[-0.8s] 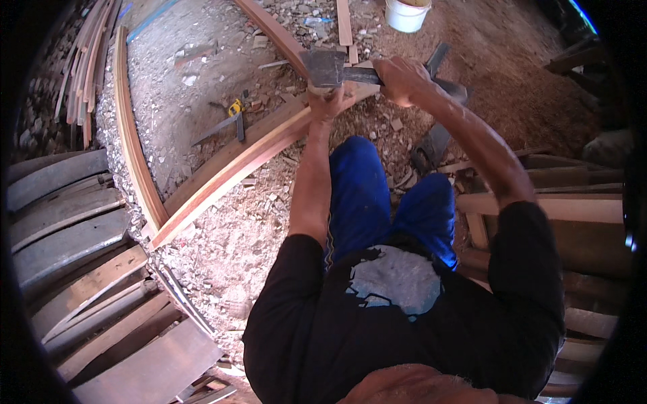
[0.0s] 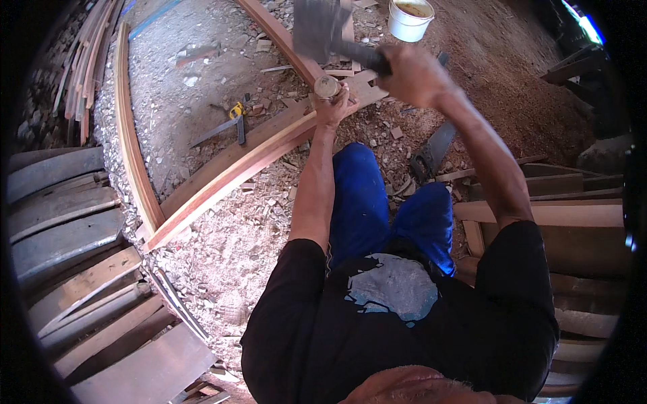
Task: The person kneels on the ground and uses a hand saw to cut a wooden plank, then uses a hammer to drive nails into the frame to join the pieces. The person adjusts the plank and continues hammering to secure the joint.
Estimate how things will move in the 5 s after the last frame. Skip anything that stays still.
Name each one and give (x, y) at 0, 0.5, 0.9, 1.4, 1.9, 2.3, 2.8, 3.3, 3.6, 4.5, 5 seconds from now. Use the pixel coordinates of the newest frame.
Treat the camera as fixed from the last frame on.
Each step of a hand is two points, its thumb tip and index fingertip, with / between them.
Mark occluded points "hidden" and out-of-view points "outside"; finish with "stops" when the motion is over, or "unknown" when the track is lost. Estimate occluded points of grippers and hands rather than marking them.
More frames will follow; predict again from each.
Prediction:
axe-head hammer with black handle: (344, 45) (354, 85) (430, 20) (414, 113) (393, 189) (387, 190) stops
wooden-handled chisel: (330, 90) (339, 99) (345, 94) (338, 94) (356, 82) (418, 133) (368, 147) (360, 160) stops
left hand: (351, 91)/(344, 85) (354, 91)/(347, 82) (359, 92)/(351, 85) (348, 94)/(343, 87) (358, 85)/(352, 73) (411, 166)/(429, 151) (296, 149)/(285, 130) (306, 146)/(290, 134) (307, 146)/(292, 136) (295, 140)/(284, 123) (228, 257)/(251, 255)
right hand: (386, 75)/(390, 64) (385, 96)/(386, 83) outside (419, 146)/(426, 143) (380, 193)/(383, 197) (397, 148)/(387, 147) (364, 158)/(370, 153) (382, 199)/(395, 188) (383, 193)/(392, 184) (423, 199)/(431, 185) (411, 181)/(420, 165)

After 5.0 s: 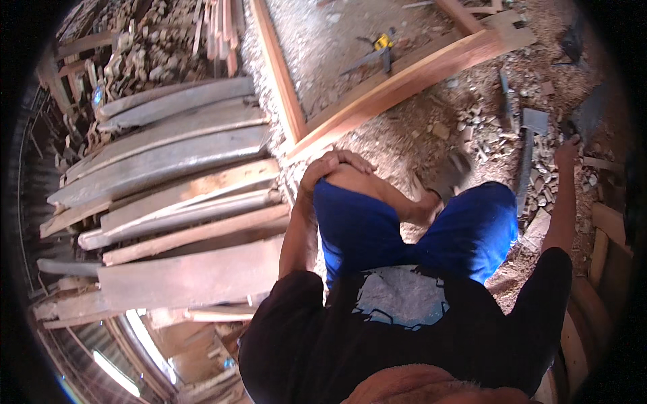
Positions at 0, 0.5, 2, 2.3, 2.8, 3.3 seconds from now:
large hand saw: (588, 113) (576, 109) (572, 125) (576, 132) (517, 112) (291, 128)
left hand: (336, 160)/(364, 167) (461, 175)/(467, 152) (311, 139)/(297, 142) (304, 134)/(290, 140) (309, 133)/(298, 136) (311, 134)/(311, 129)
right hand: (560, 152)/(571, 135) (554, 143)/(566, 135) (571, 157)/(577, 154) (572, 166)/(581, 166) (550, 202)/(563, 194) (321, 185)/(338, 152)

